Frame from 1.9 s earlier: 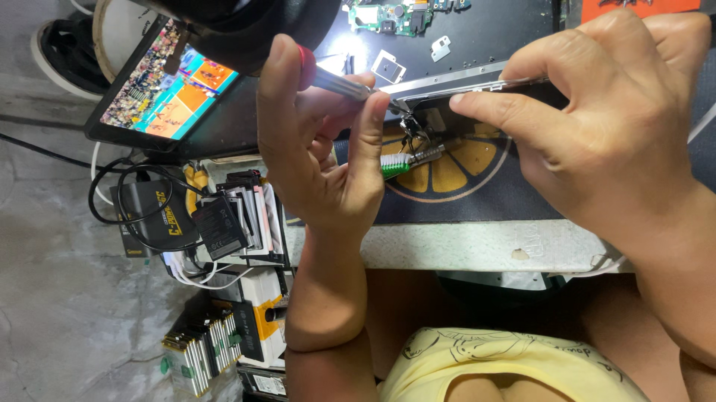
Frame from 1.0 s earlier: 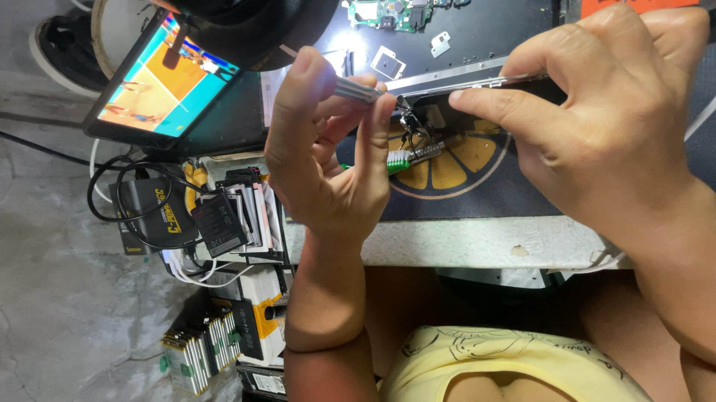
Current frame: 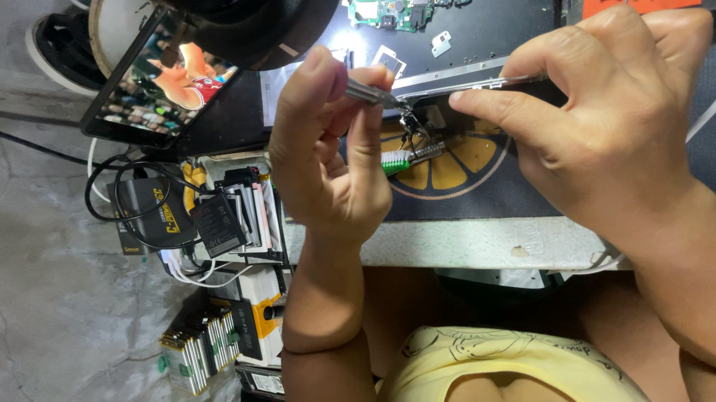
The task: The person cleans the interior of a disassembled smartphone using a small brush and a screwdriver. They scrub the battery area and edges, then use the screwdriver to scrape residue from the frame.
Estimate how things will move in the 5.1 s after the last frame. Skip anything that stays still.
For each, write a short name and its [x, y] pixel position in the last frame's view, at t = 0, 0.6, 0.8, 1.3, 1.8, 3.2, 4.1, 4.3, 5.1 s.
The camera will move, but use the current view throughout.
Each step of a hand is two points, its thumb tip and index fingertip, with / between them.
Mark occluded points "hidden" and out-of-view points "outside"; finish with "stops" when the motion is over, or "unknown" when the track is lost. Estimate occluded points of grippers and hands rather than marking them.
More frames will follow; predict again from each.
silver screwdriver with red cap: [362, 93] [370, 96] [366, 91] [368, 89] [344, 97] [354, 89] [342, 93] [348, 90] [347, 90]
left hand: [386, 111]/[333, 68] [397, 106]/[334, 63] [386, 108]/[334, 70] [402, 117]/[323, 64] [376, 102]/[288, 83] [395, 98]/[312, 65] [381, 100]/[297, 68] [384, 95]/[308, 65] [384, 95]/[304, 61]

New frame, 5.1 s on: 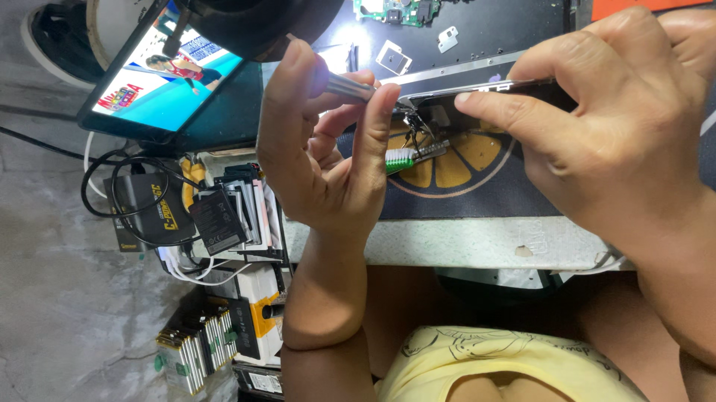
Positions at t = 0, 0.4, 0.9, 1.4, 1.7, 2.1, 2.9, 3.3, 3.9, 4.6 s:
silver screwdriver with red cap: [350, 88] [353, 89] [350, 89] [350, 89] [351, 83] [355, 76] [356, 77] [355, 79] [360, 80] [266, 242]
left hand: [387, 93]/[307, 58] [392, 94]/[315, 59] [390, 95]/[309, 61] [390, 92]/[308, 57] [392, 90]/[305, 54] [393, 87]/[307, 47] [390, 83]/[318, 43] [391, 88]/[313, 46] [391, 86]/[324, 47] [300, 218]/[163, 240]
right hand: [540, 118]/[490, 110] [543, 115]/[489, 110] [543, 114]/[488, 108] [541, 117]/[487, 111] [532, 118]/[485, 106] [535, 118]/[487, 108] [534, 121]/[489, 112] [525, 120]/[486, 115] [536, 120]/[489, 113] [563, 126]/[508, 110]

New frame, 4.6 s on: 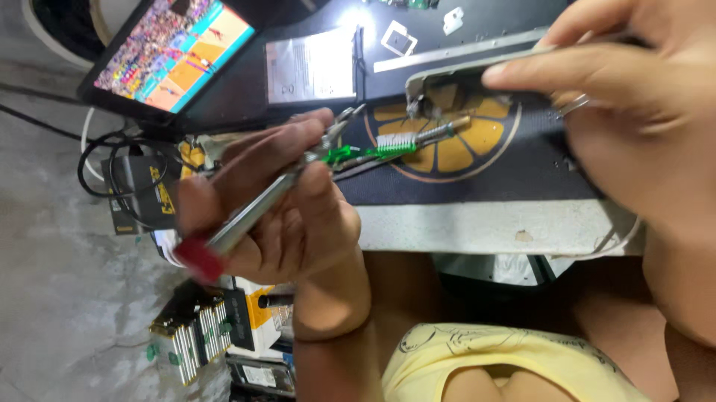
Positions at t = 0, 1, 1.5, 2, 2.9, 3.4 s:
silver screwdriver with red cap: [272, 197] [409, 173] [361, 210] [325, 194] [371, 212] [379, 205]
white-framed smartphone display assembly: [524, 69] [528, 91] [523, 158] [445, 175] [447, 185] [456, 188]
left hand: [306, 176]/[171, 185] [441, 140]/[428, 113] [409, 188]/[398, 176] [377, 200]/[366, 179] [391, 207]/[377, 163] [396, 202]/[383, 159]
right hand: [565, 103]/[512, 83] [578, 69]/[550, 92] [601, 136]/[592, 127] [614, 180]/[617, 162] [594, 164]/[617, 96] [510, 234]/[512, 146]

